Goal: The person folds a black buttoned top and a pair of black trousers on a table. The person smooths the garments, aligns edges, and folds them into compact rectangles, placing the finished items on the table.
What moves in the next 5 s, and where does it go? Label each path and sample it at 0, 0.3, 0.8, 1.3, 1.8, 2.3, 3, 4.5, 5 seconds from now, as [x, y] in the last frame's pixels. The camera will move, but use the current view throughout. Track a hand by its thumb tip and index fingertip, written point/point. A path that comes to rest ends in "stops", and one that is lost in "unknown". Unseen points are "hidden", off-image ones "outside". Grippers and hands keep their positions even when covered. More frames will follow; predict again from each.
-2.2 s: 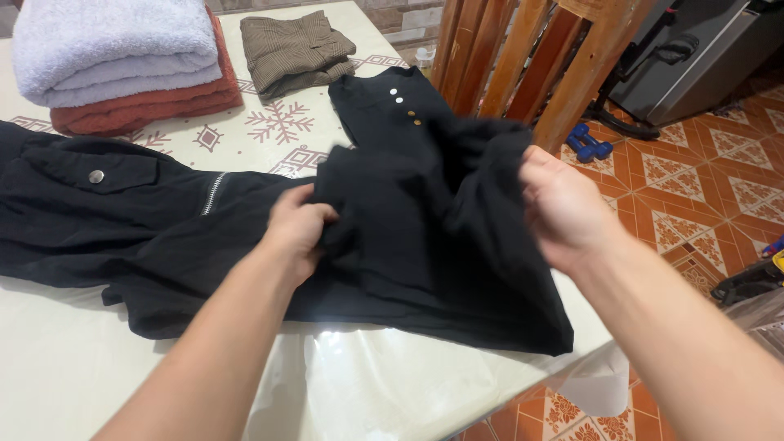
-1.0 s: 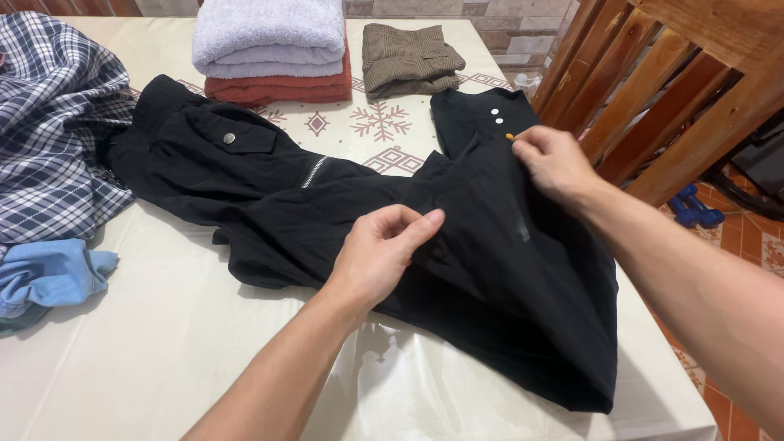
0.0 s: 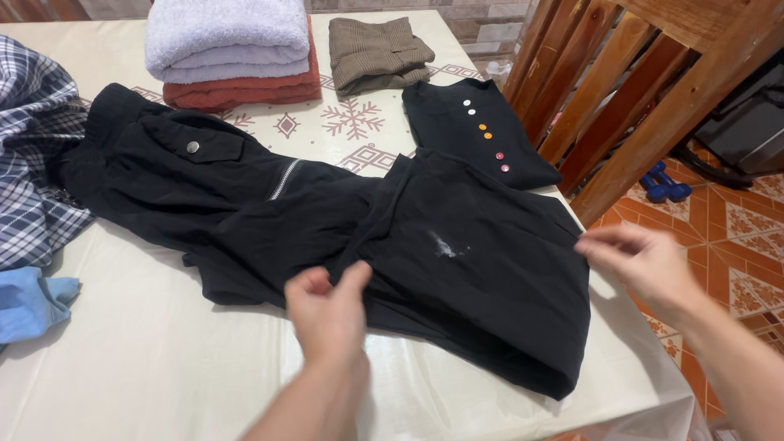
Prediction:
black trousers: [355, 233] [359, 243] [391, 252] [382, 250] [387, 241] [398, 243] [385, 263] [368, 274] [367, 256]
left hand: [365, 264]/[328, 270] [488, 321]/[479, 330] [529, 322]/[516, 310] [557, 344]/[512, 342] [562, 307]/[506, 312] [573, 319]/[538, 313] [593, 339]/[550, 337] [358, 207]/[369, 194] [385, 167]/[372, 164]
right hand: [584, 250]/[584, 239] [572, 258]/[575, 252] [625, 209]/[615, 212] [611, 196]/[602, 199] [584, 188]/[578, 193] [576, 205]/[571, 210] [540, 182]/[527, 197] [501, 236]/[490, 242] [515, 237]/[514, 247]

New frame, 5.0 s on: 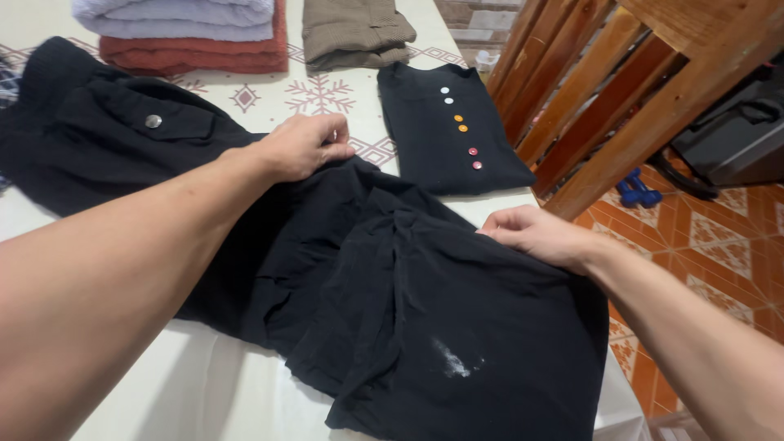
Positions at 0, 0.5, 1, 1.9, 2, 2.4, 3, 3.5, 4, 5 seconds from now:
black trousers: [325, 245] [318, 241] [310, 242] [307, 235] [360, 272] [311, 264] [335, 267] [343, 271] [344, 270] [330, 279]
left hand: [351, 148]/[337, 143] [299, 143]/[289, 135] [237, 138]/[238, 134] [387, 289]/[393, 262] [336, 232]/[348, 196] [231, 263]/[150, 255] [480, 374]/[443, 359] [439, 369]/[368, 361] [246, 261]/[208, 250] [300, 200]/[281, 175]
right hand: [484, 237]/[482, 248] [496, 212]/[496, 234] [455, 249]/[469, 241] [522, 283]/[518, 256] [545, 267]/[524, 235] [484, 253]/[484, 217] [483, 230]/[468, 233] [509, 251]/[492, 249] [499, 260]/[492, 233] [527, 217]/[516, 214]

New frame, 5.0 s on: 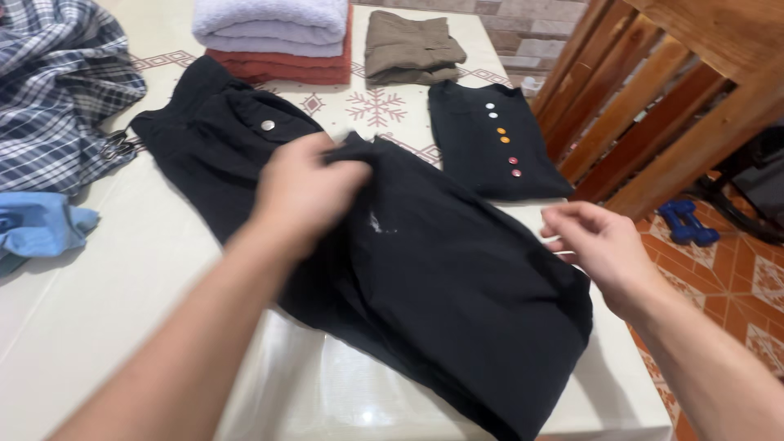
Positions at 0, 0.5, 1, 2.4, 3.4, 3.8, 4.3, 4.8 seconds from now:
black trousers: [374, 245] [423, 265] [408, 276] [468, 282] [531, 322] [524, 321] [476, 276] [482, 287]
left hand: [358, 177]/[343, 160] [424, 241]/[390, 221] [254, 173]/[238, 178] [559, 371]/[556, 349] outside outside outside/[671, 371] [256, 293]/[212, 257]
right hand: [544, 208]/[536, 210] [664, 288]/[645, 251] [715, 315]/[700, 269] outside outside outside outside outside

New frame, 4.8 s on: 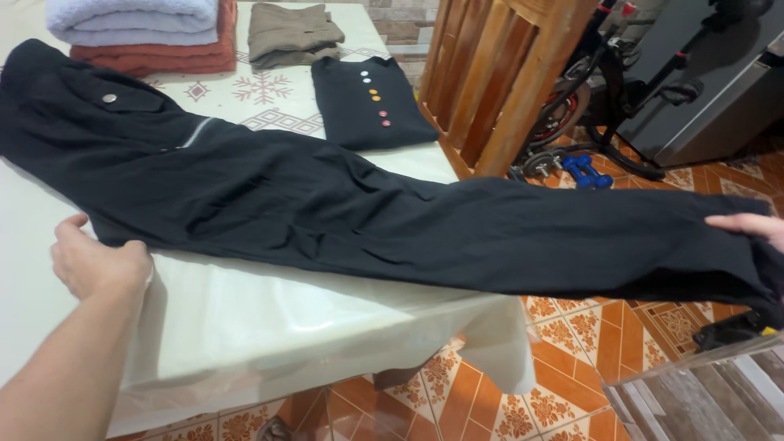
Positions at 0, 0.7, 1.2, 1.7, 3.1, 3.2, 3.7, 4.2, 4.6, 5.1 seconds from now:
black trousers: [349, 214] [318, 213] [342, 234] [320, 229] [141, 156] [157, 182] [180, 187] [156, 168] [155, 169] [132, 165]
left hand: [135, 253]/[78, 222] [81, 246]/[111, 240] [281, 170]/[297, 160] [373, 213]/[357, 174] outside/[11, 67] [20, 135]/[68, 140] [31, 150]/[30, 175] outside outside outside
right hand: [711, 222]/[685, 238] [698, 263]/[685, 268] [723, 284]/[715, 284] [650, 170]/[654, 168] [273, 157]/[292, 126] [263, 183]/[290, 150] [305, 168]/[332, 150] [310, 174]/[338, 152] [306, 173]/[331, 160] [295, 156]/[322, 145]

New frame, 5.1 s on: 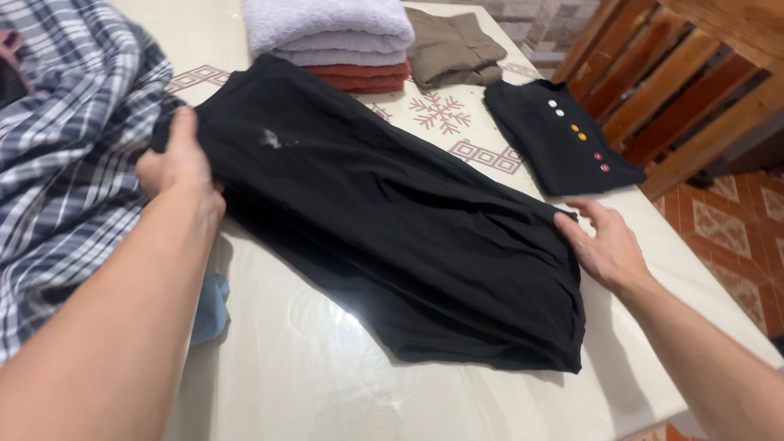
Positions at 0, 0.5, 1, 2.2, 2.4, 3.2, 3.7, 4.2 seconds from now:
black trousers: [386, 220] [390, 220] [415, 222] [455, 244] [443, 241] [414, 242] [384, 227] [385, 232]
left hand: [182, 108]/[167, 142] [493, 316]/[478, 328] [570, 327]/[554, 332] [560, 361]/[548, 359] [567, 368]/[545, 357] [258, 177]/[187, 178] [180, 133]/[145, 120] [342, 189]/[320, 141]
right hand: [559, 217]/[570, 202] [584, 241]/[581, 233] [568, 242]/[564, 235] [596, 183]/[589, 187] [570, 185]/[563, 190] [542, 263]/[543, 228] [533, 258]/[545, 219] [523, 311]/[539, 258]

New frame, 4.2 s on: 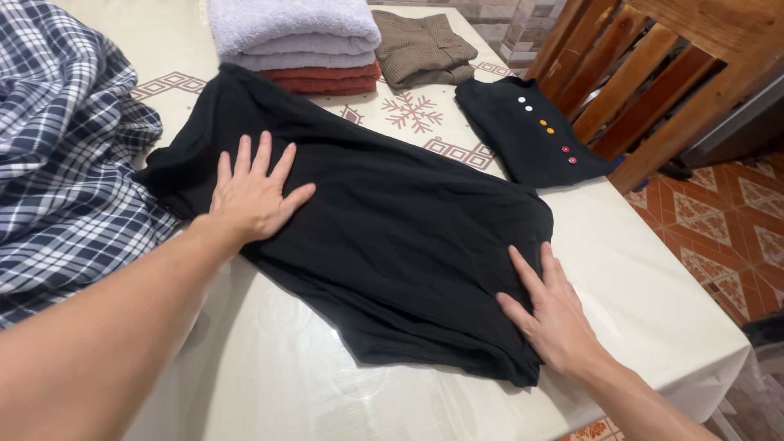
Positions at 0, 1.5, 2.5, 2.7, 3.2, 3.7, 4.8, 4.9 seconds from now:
black trousers: [361, 227] [366, 235] [364, 242] stops
left hand: [316, 185]/[293, 138] [249, 125]/[233, 116] [239, 127]/[220, 117] [243, 131]/[218, 121] [251, 122]/[225, 113] [358, 184]/[361, 137] [432, 250]/[425, 203] [408, 220]/[395, 177]
right hand: [498, 298]/[512, 247] [514, 208]/[500, 203] [499, 237]/[491, 219] [498, 217]/[494, 210] [471, 222]/[481, 181] [456, 298]/[458, 239] [438, 249]/[446, 208] [444, 251]/[465, 211]

